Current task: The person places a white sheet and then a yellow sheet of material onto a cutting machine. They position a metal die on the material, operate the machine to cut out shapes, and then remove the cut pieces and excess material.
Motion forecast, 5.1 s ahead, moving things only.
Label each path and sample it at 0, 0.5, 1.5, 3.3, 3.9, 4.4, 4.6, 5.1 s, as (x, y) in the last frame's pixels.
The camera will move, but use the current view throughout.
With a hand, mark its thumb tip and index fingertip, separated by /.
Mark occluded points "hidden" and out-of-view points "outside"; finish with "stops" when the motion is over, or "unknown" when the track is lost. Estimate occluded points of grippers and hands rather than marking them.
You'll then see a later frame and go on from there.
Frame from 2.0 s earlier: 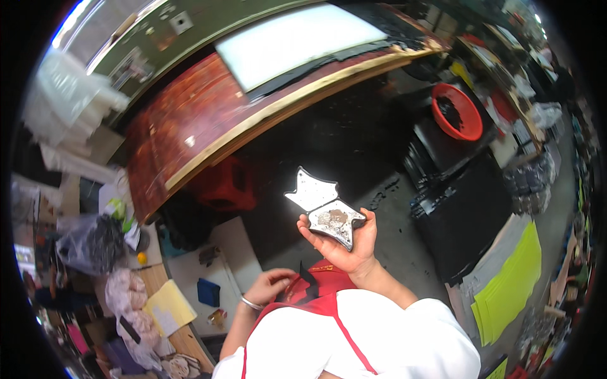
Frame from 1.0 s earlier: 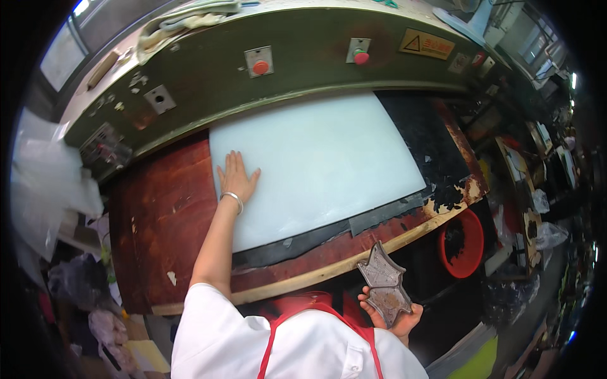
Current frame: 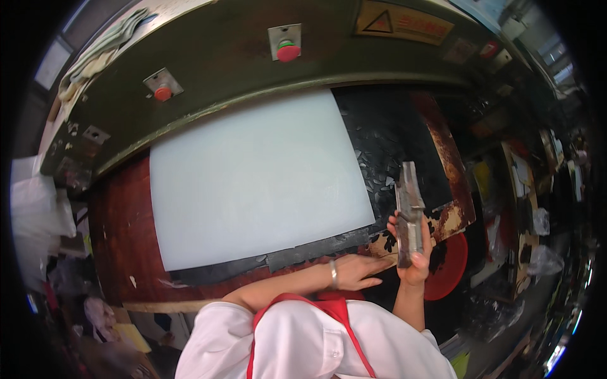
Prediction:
star-shaped metal cutting die: (410, 213) (329, 174) hidden hidden hidden hidden hidden hidden
left hand: (373, 281)/(386, 261) (272, 329)/(280, 317) (309, 314)/(305, 310) (392, 368)/(389, 367) (391, 368)/(384, 364) (386, 368)/(381, 367) (394, 374)/(390, 371) outside
right hand: (414, 253)/(412, 209) (325, 212)/(332, 182) (306, 369)/(314, 364) outside outside outside outside outside

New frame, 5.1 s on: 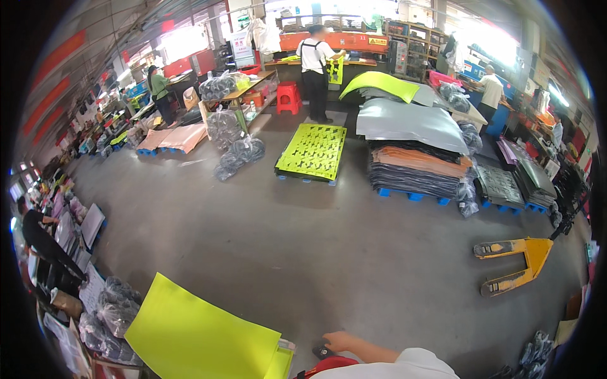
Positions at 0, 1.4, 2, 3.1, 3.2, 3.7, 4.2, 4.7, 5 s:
yellow-green sheet: (201, 336) (207, 338) (202, 336) (193, 335) (195, 335) (215, 322) (215, 318) (224, 339) (233, 327)
left hand: outside outside outside (252, 378)/(252, 378) outside outside outside outside outside
right hand: (325, 347)/(324, 339) (314, 361)/(312, 353) (280, 346)/(278, 341) (181, 334)/(176, 341) (183, 332)/(181, 334) (233, 323)/(230, 323) (256, 336)/(245, 337) (269, 375)/(261, 371) (211, 313)/(210, 302)

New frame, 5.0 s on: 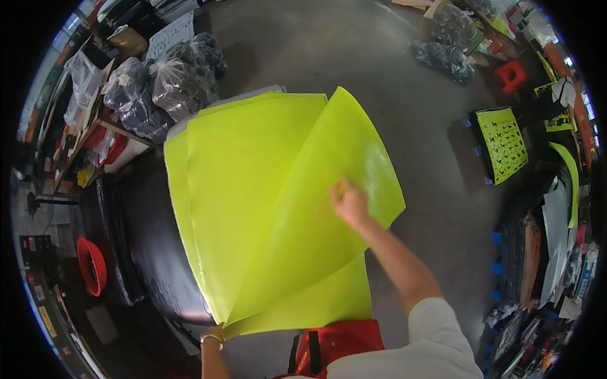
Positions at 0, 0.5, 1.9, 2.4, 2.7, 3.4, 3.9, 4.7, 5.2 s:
yellow-green sheet: (318, 213) (303, 215) outside outside outside outside outside (116, 378) (127, 368)
left hand: (220, 333)/(220, 319) (218, 254)/(216, 246) outside outside outside outside outside outside outside
right hand: (326, 193)/(336, 177) (344, 166)/(349, 171) unknown

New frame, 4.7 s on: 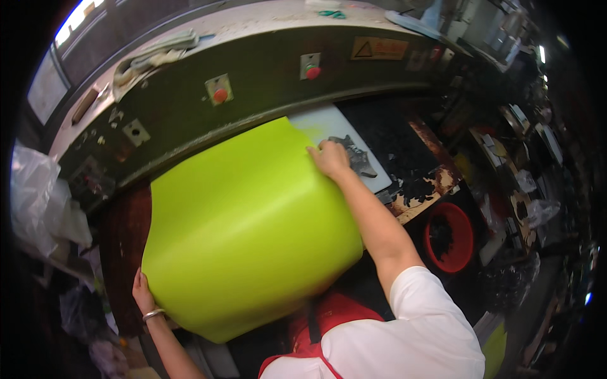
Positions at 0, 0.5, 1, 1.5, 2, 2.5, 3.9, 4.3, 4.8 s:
yellow-green sheet: (249, 227) (250, 226) (235, 241) (271, 214) (278, 191) stops
handful of black scraps: (406, 169) (406, 169) (406, 169) (406, 169) (406, 169) (406, 169) (400, 193) (419, 207) (445, 232)
left hand: (142, 274)/(143, 266) (162, 292)/(155, 295) (161, 300)/(156, 305) (181, 292)/(174, 293) (220, 223)/(213, 206) (357, 139)/(359, 125) (419, 193)/(419, 170) (443, 181)/(445, 177) (451, 163)/(451, 162)
right hand: (308, 153)/(321, 150) (340, 180)/(351, 162) (357, 189)/(367, 174) (347, 184)/(351, 179) (396, 171)/(404, 159) (336, 138)/(330, 127) (425, 172)/(420, 167) (443, 185)/(444, 179) (480, 253)/(473, 251)

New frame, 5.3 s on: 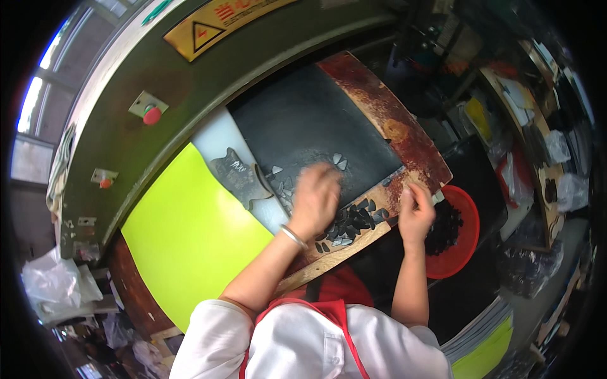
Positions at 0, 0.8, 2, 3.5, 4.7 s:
left hand: (335, 189)/(337, 175) (338, 249)/(342, 209) (235, 273)/(259, 291) (218, 306)/(247, 311) (245, 313)/(270, 320)
right hand: (406, 190)/(410, 182) (353, 214)/(364, 188) (265, 278)/(262, 268) (277, 233)/(275, 242) (244, 323)/(243, 316)

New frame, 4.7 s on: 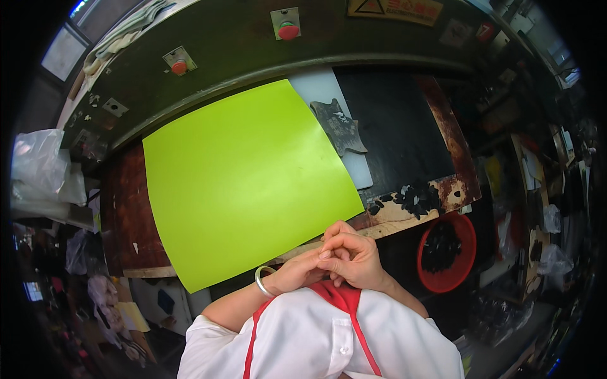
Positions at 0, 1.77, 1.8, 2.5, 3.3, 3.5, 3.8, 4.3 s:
handful of black scraps: (415, 200) (431, 199) (428, 200) (436, 203) (459, 224) (459, 224) hidden hidden
left hand: (329, 250)/(346, 264) (368, 210)/(377, 197) (372, 210)/(381, 197) (431, 218)/(437, 187) (459, 230)/(455, 243) (494, 284)/(480, 304) (429, 274)/(422, 308) (192, 222)/(198, 236)
right hand: (319, 263)/(323, 253) (390, 219)/(400, 190) (380, 221)/(385, 187) (442, 209)/(443, 200) (470, 228)/(469, 223) (451, 213)/(451, 207) (419, 205)/(419, 198) (322, 201)/(320, 192)

